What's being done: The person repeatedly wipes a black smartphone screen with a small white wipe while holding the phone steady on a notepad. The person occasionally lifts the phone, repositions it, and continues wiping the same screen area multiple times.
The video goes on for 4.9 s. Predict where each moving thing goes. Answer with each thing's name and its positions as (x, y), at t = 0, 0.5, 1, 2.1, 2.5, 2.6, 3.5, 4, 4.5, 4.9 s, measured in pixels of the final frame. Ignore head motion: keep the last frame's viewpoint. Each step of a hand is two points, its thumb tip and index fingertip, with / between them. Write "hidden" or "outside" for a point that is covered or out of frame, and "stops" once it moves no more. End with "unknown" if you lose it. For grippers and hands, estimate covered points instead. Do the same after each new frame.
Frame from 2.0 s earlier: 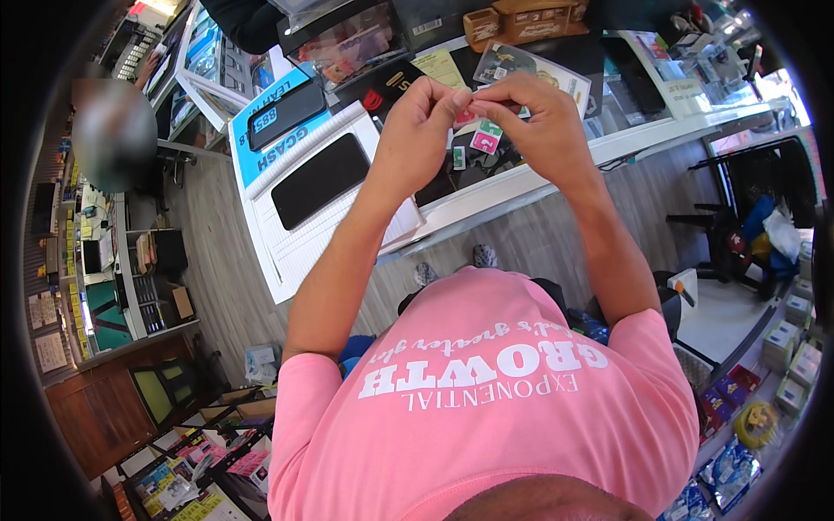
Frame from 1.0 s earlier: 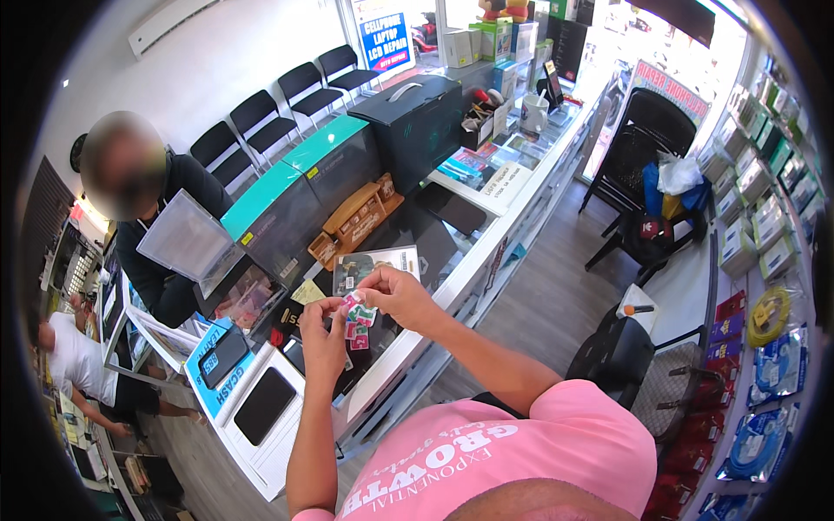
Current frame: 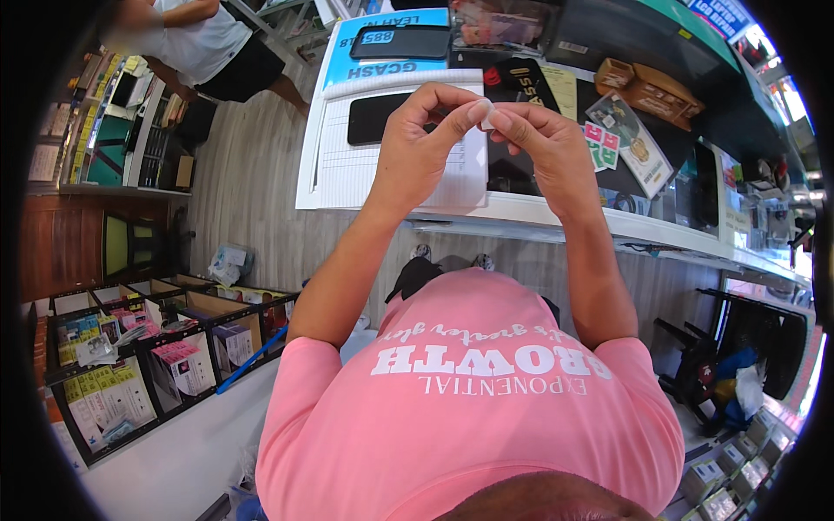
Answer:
small white wipe: (486, 115) (392, 127) (346, 126) (415, 110) (427, 111) (433, 108) (361, 104) (340, 101) (434, 100) (441, 79)
black smartphone: (395, 119) (395, 119) (395, 119) (395, 119) (395, 119) (395, 119) (395, 119) (395, 119) (411, 126) (413, 124)
left hand: (479, 107)/(479, 104) (383, 129)/(392, 119) (326, 129)/(345, 128) (357, 134)/(350, 103) (415, 112)/(410, 102) (426, 113)/(416, 103) (354, 116)/(353, 110) (337, 114)/(338, 105) (378, 162)/(369, 102) (387, 166)/(377, 97)
right hand: (495, 115)/(482, 116) (392, 132)/(406, 130) (348, 128)/(358, 121) (414, 115)/(422, 116) (441, 128)/(443, 129) (446, 124)/(445, 126) (361, 115)/(362, 107) (342, 109)/(346, 111) (430, 98)/(442, 100) (442, 83)/(451, 78)

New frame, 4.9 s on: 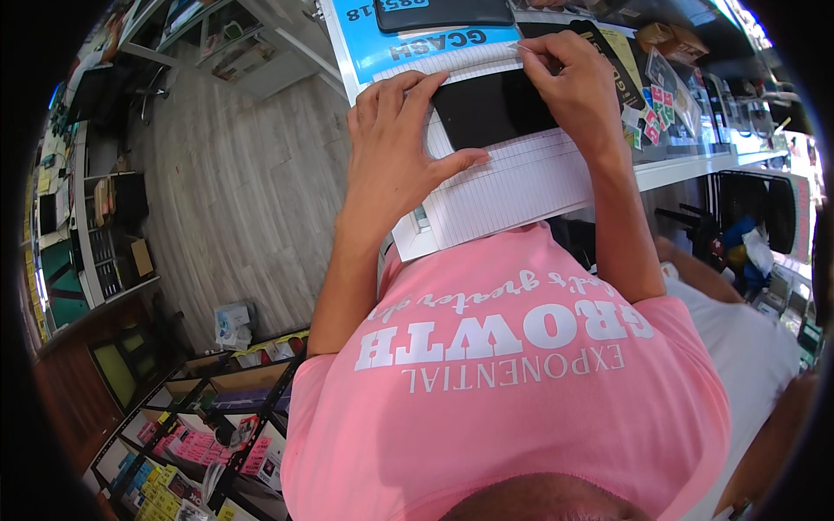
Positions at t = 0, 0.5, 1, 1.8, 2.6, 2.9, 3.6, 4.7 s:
small white wipe: (519, 48) (503, 85) (528, 94) (542, 79) (500, 128) (507, 128) (538, 111) (516, 92)
black smartphone: (495, 107) (496, 105) (502, 106) (494, 100) (514, 116) (519, 123) (523, 128) (518, 120)
left hand: (481, 164)/(445, 79) (482, 159)/(442, 79) (479, 157)/(442, 81) (461, 156)/(432, 81) (462, 144)/(482, 72) (460, 128)/(502, 73) (465, 123)/(527, 82) (464, 115)/(537, 72)
right hand: (526, 55)/(527, 46) (513, 111)/(509, 89) (533, 122)/(520, 91) (543, 107)/(530, 78) (516, 156)/(520, 124) (517, 158)/(527, 130) (517, 132)/(531, 111) (505, 122)/(503, 96)

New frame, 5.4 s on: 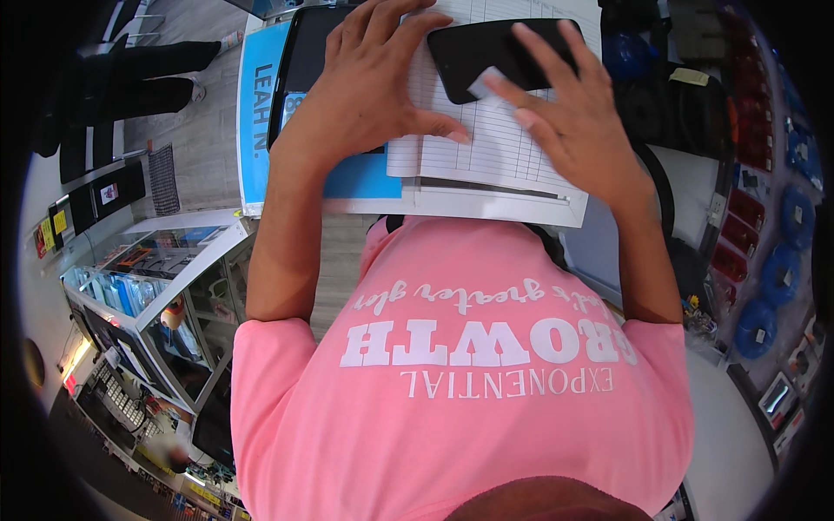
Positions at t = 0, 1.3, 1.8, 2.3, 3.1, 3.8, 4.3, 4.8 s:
small white wipe: (486, 83) (491, 76) (460, 39) (456, 39) (469, 54) (526, 30) (549, 48) (535, 69)
left hand: (452, 122)/(441, 13) (460, 118)/(445, 20) (462, 103)/(435, 20) (463, 100)/(437, 17) (471, 115)/(447, 25) (471, 106)/(446, 24) (473, 108)/(444, 23) (436, 120)/(423, 29)
right hand: (530, 107)/(498, 81) (507, 108)/(483, 78) (491, 74)/(469, 43) (493, 74)/(472, 44) (506, 79)/(500, 45) (539, 65)/(534, 33) (552, 80)/(544, 46) (566, 90)/(537, 59)

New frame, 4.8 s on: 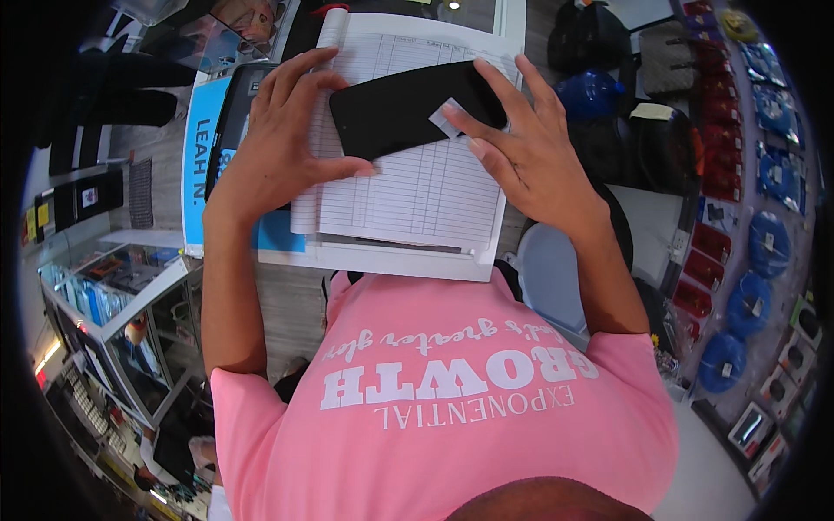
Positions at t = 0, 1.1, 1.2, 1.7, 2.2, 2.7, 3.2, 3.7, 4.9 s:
small white wipe: (450, 119) (395, 57) (396, 59) (443, 77) (414, 138) (417, 69) (402, 167) (425, 125) (380, 66)
black smartphone: (417, 111) (382, 124) (379, 131) (391, 127) (393, 127) (397, 127) (398, 122) (396, 129) (392, 122)
left hand: (354, 174)/(341, 84) (387, 209)/(315, 169) (388, 212)/(314, 180) (405, 204)/(324, 178) (422, 193)/(327, 175) (432, 199)/(326, 177) (426, 212)/(320, 185) (413, 219)/(319, 199) (417, 192)/(327, 173)
right hand: (480, 138)/(454, 108) (436, 48)/(389, 53) (437, 47)/(391, 56) (483, 70)/(440, 77) (457, 128)/(413, 122) (446, 79)/(402, 80) (449, 144)/(404, 151) (466, 120)/(426, 124) (419, 56)/(372, 57)

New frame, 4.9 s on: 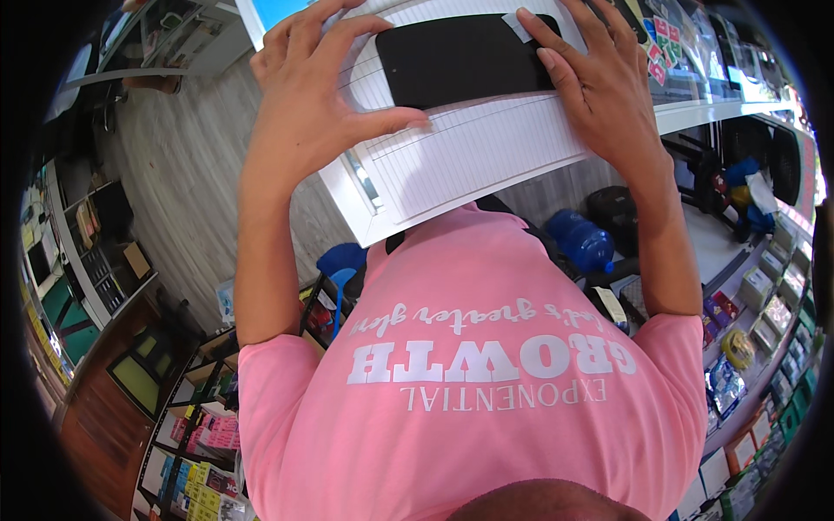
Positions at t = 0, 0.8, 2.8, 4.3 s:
small white wipe: (520, 25) (542, 70) (541, 49) (508, 63)
black smartphone: (469, 59) (467, 61) (459, 43) (461, 45)
left hand: (411, 121)/(381, 26) (406, 125)/(380, 34) (400, 108)/(353, 26) (397, 120)/(355, 26)
right hand: (551, 54)/(525, 15) (562, 108)/(540, 72) (561, 83)/(537, 47) (529, 99)/(502, 60)

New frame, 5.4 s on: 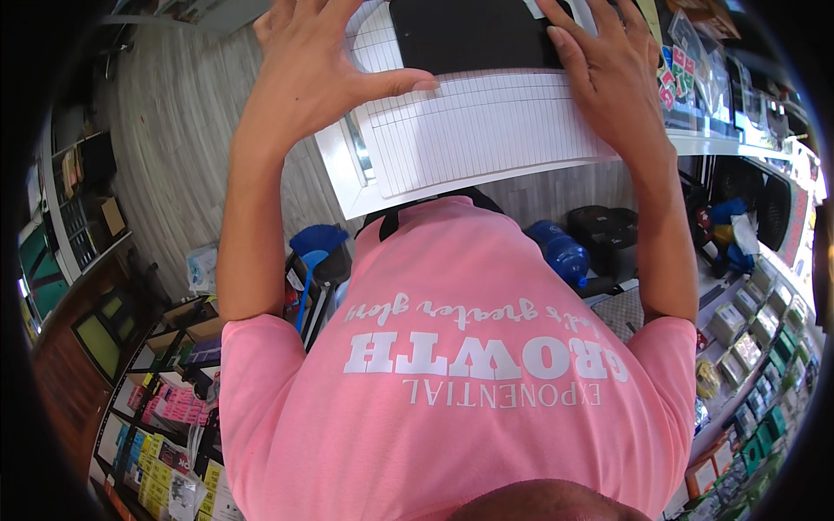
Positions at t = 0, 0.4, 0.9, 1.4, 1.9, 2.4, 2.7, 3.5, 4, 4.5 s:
small white wipe: (537, 7) (565, 40) (494, 62) (409, 35) (521, 6) (570, 65) (499, 65) (451, 4) (562, 34) (439, 70)
left hand: (416, 85)/outside (407, 88)/outside (405, 104)/outside (420, 102)/outside (417, 105)/(400, 3) (401, 109)/(394, 2) (396, 115)/outside (422, 101)/outside (397, 112)/(390, 4) (400, 104)/(388, 2)
right hand: (563, 35)/outside (592, 75)/(570, 40) (522, 105)/(500, 64) (441, 79)/(418, 31) (555, 36)/(524, 1) (596, 95)/(567, 64) (528, 103)/(498, 69) (492, 37)/outside (594, 68)/(568, 38) (480, 107)/(446, 71)

